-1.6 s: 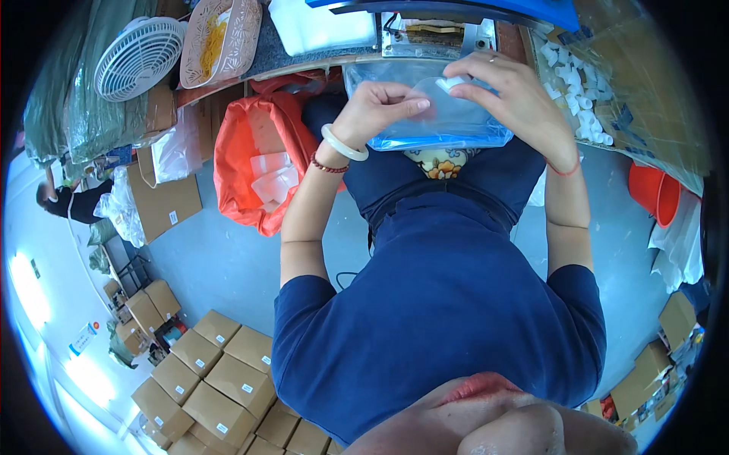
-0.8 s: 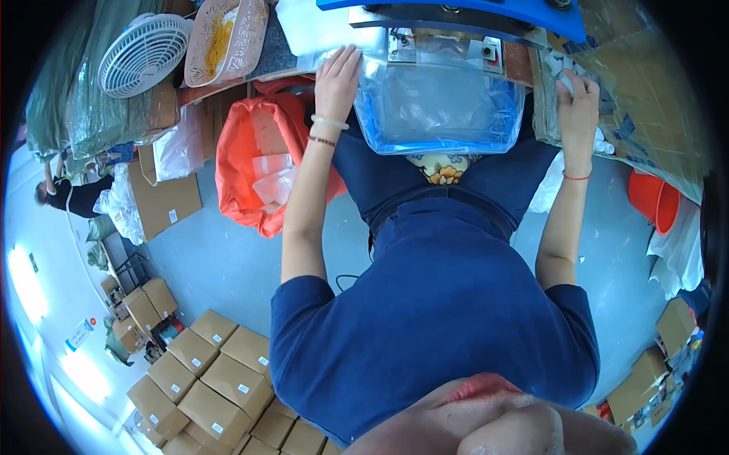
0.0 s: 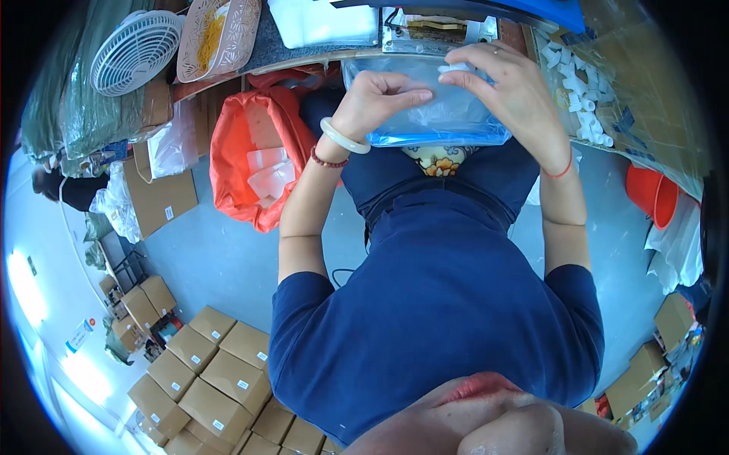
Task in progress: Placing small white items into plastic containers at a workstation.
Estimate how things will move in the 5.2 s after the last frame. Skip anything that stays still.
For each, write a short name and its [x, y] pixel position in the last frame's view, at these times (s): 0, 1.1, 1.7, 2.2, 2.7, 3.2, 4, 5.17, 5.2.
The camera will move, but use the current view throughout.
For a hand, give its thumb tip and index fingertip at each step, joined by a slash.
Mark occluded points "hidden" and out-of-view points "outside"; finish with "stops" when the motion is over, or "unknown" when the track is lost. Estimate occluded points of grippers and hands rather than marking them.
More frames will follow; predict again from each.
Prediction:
clear plastic pouch: [426, 96] [433, 62] hidden hidden hidden hidden hidden hidden hidden
clear plastic pouch: hidden [364, 50] [446, 99] [446, 65] [446, 65] hidden hidden hidden hidden
white plastic spout: hidden [485, 72] [457, 67] hidden hidden hidden hidden hidden hidden
clear plastic pouch: hidden hidden hidden hidden [331, 30] [402, 82] [439, 64] hidden hidden
white plastic spout: hidden hidden hidden hidden [559, 57] [468, 57] hidden hidden hidden
left hand: [427, 98]/[429, 92] [357, 68]/[352, 59] [434, 97]/[441, 97] [378, 37]/[370, 25] [344, 36]/[344, 29] [407, 85]/[406, 77] [416, 50]/[419, 53] [348, 64]/[350, 55] [352, 66]/[354, 56]
right hand: [454, 77]/[453, 58] [490, 82]/[492, 65] [469, 63]/[467, 47] [554, 63]/[559, 54] [559, 60]/[562, 51] [471, 74]/[472, 51] [555, 79]/[555, 71] [455, 96]/[454, 78] [454, 100]/[453, 83]

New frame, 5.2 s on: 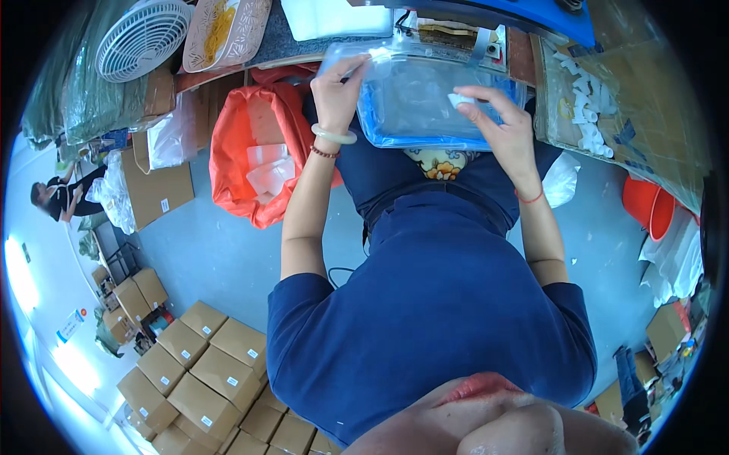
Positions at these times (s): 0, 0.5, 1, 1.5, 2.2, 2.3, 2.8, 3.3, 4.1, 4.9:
clear plastic pouch: [362, 58] [428, 104] [452, 82] hidden hidden hidden hidden hidden hidden hidden
white plastic spout: [460, 100] [450, 83] hidden hidden hidden hidden hidden hidden hidden hidden
clear plastic pouch: hidden hidden hidden hidden hidden hidden hidden [355, 48] [422, 80] [449, 96]
white plastic spout: hidden hidden hidden hidden hidden hidden hidden hidden [487, 69] [473, 77]
left hand: [361, 66]/[363, 56] [422, 103]/[427, 96] [443, 56]/[453, 56] outside outside outside [364, 6]/outside [361, 59]/[363, 43] [413, 90]/[413, 84] [434, 96]/[434, 93]
right hand: [461, 105]/[461, 88] [456, 84]/[454, 64] [552, 69]/[557, 57] [559, 70]/[560, 64] [559, 81]/[563, 73] [557, 79]/[560, 71] [561, 85]/[564, 70] [562, 77]/[566, 69] [480, 88]/[484, 65] [480, 79]/[479, 60]

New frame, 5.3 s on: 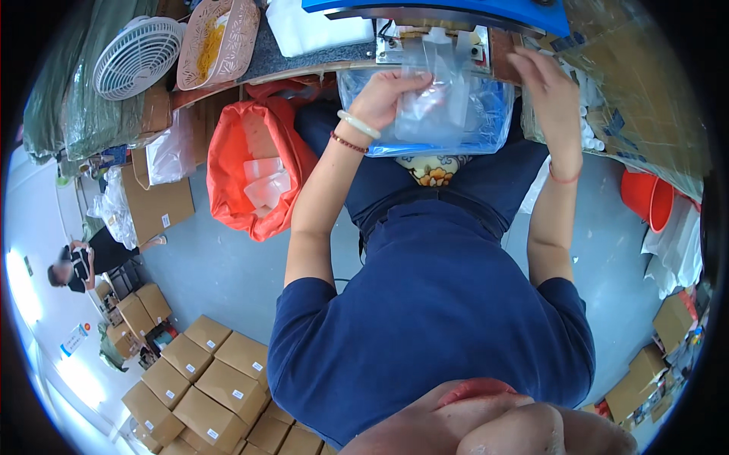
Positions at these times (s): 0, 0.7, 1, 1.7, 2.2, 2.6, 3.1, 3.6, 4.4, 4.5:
clear plastic pouch: hidden [343, 61] [346, 66] [409, 95] [418, 108] [419, 105] [435, 90] [436, 72] hidden hidden
white plastic spout: hidden hidden [537, 83] [449, 71] [442, 87] [443, 71] [439, 46] hidden hidden hidden
white plastic spout: hidden hidden hidden hidden hidden hidden hidden [545, 68] [446, 86] [446, 88]
left hand: [424, 81]/[434, 80] [360, 73]/[354, 52] [353, 74]/[352, 64] [414, 100]/[412, 94] [417, 106]/[417, 101] [420, 108]/[418, 104] [426, 79]/[436, 79] [353, 41]/[334, 21] [410, 109]/[409, 103] [420, 111]/[423, 110]
right hand: [520, 67]/[523, 52] [550, 73]/[546, 57] [538, 86]/[538, 74] [460, 84]/[455, 63] [456, 86]/[446, 71] [456, 79]/[448, 61] [487, 59]/[486, 43] [540, 72]/[542, 57] [452, 93]/[446, 74] [453, 88]/[447, 70]

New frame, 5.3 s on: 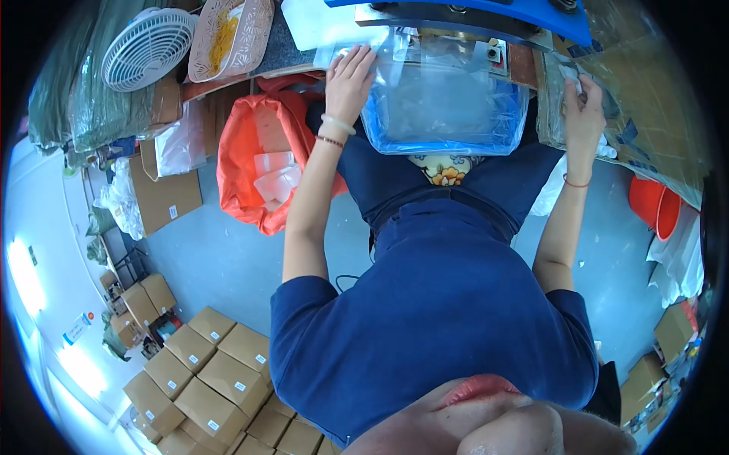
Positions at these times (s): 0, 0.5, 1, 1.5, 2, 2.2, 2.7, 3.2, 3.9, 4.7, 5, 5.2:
clear plastic pouch: [362, 55] [417, 92] [451, 81] [447, 70] hidden hidden hidden hidden hidden hidden hidden hidden
white plastic spout: [573, 80] [457, 82] [452, 38] hidden hidden hidden hidden hidden hidden hidden hidden hidden
clear plastic pouch: hidden hidden hidden [361, 57] [407, 80] [425, 91] [446, 86] [448, 86] hidden hidden hidden hidden
white plastic spout: hidden hidden hidden [565, 74] [466, 80] [457, 73] hidden hidden hidden hidden hidden hidden
clear plastic pouch: hidden hidden hidden hidden hidden hidden hidden [342, 53] [433, 107] [442, 71] [442, 71] hidden
white plastic spout: hidden hidden hidden hidden hidden hidden hidden [579, 78] [457, 82] hidden hidden hidden
clear plastic pouch: hidden hidden hidden hidden hidden hidden hidden hidden hidden [346, 43] [354, 64] [329, 59]
white plastic spout: hidden hidden hidden hidden hidden hidden hidden hidden hidden hidden [527, 86] [489, 96]
left hand: [374, 70]/[371, 53] [409, 101]/[407, 91] [436, 61]/[446, 61] [362, 68]/[356, 51] [395, 95]/[391, 86] [417, 101]/[414, 93] [437, 70]/[447, 74] [355, 63]/[351, 51] [421, 103]/[422, 96] [374, 55]/[367, 40] [361, 69]/[358, 63] [358, 56]/[349, 49]
right hand: [567, 79]/[575, 73] [462, 96]/[462, 73] [545, 60]/[548, 47] [562, 77]/[564, 63] [468, 90]/[472, 71] [462, 80]/[464, 64] [565, 84]/[568, 74] [570, 78]/[580, 70] [465, 85]/[462, 67] [562, 85]/[572, 76] [519, 94]/[524, 79] [482, 105]/[484, 87]

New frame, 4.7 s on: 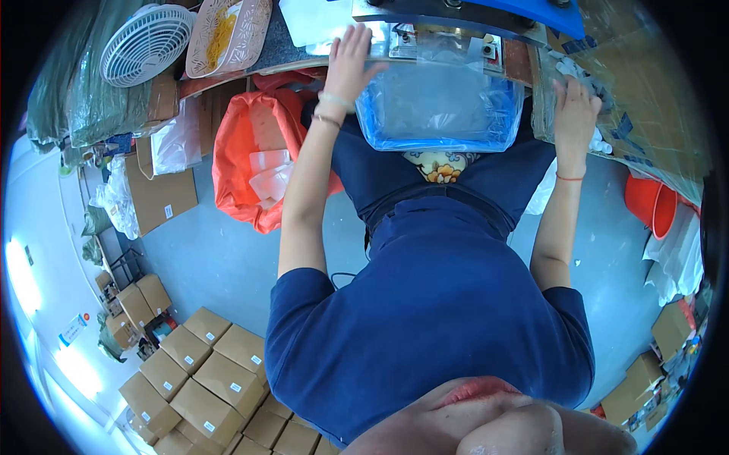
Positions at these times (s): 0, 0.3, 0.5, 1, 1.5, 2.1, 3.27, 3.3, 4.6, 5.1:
clear plastic pouch: [345, 41] [352, 61] [328, 56] [420, 88] [448, 82] [443, 68] hidden hidden hidden hidden
white plastic spout: hidden [524, 84] [486, 93] [455, 67] [450, 36] hidden hidden hidden hidden hidden
clear plastic pouch: hidden hidden hidden hidden hidden [340, 51] [431, 101] [432, 107] [448, 74] hidden
white plastic spout: hidden hidden hidden hidden hidden [566, 76] [458, 78] [458, 84] [446, 31] hidden
clear plastic pouch: hidden hidden hidden hidden hidden hidden hidden hidden [357, 58] [381, 57]
white plastic spout: hidden hidden hidden hidden hidden hidden hidden hidden [562, 82] [462, 109]
left hand: [373, 53]/[366, 38] [359, 66]/[357, 60] [356, 53]/[348, 46] [422, 93]/[419, 85] [442, 68]/[450, 69] [359, 60]/[356, 48] [424, 98]/[424, 92] [427, 103]/[427, 98] [359, 65]/[360, 57] [372, 68]/[366, 61]
right hand: [559, 84]/[569, 75] [516, 92]/[520, 77] [479, 102]/[481, 84] [467, 79]/[465, 57] [537, 63]/[539, 48] [558, 78]/[562, 68] [466, 83]/[465, 63] [466, 87]/[464, 67] [554, 87]/[558, 73] [466, 113]/[465, 99]

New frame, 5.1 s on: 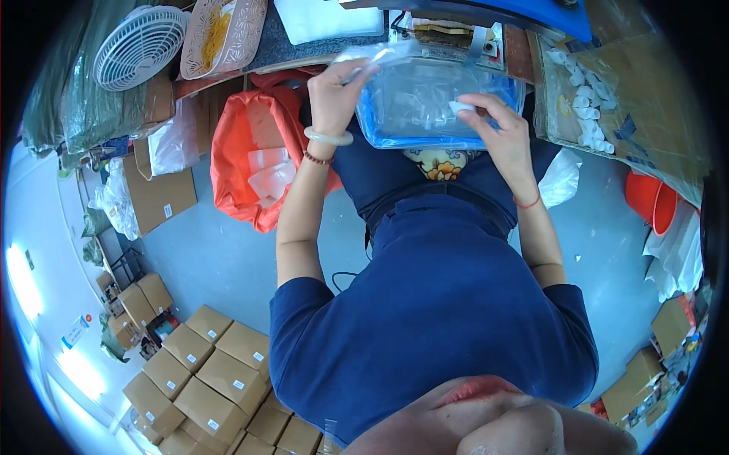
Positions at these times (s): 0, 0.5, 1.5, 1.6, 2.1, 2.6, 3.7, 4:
clear plastic pouch: [378, 56] [438, 112] [441, 64] [441, 64] hidden hidden hidden hidden
white plastic spout: [461, 108] [455, 84] hidden hidden hidden hidden hidden hidden
clear plastic pouch: hidden hidden [340, 52] [377, 54] [450, 104] [441, 65] hidden hidden
white plastic spout: hidden hidden [510, 74] [461, 86] [456, 75] hidden hidden hidden
clear plastic pouch: hidden hidden hidden hidden hidden hidden [401, 61] [421, 85]
white plastic spout: hidden hidden hidden hidden hidden hidden [563, 66] [482, 67]
left hand: [369, 67]/[363, 60] [432, 112]/[436, 108] [355, 64]/[351, 57] [370, 70]/[365, 63] [430, 100]/[439, 99] [402, 39]/[403, 37] [392, 74]/[391, 62] [422, 91]/[422, 82]
right hand: [465, 112]/[465, 97] [462, 85]/[458, 69] [516, 85]/[516, 71] [475, 94]/[475, 77] [467, 75]/[460, 58] [559, 70]/[562, 61] [561, 75]/[567, 61] [489, 82]/[486, 63]

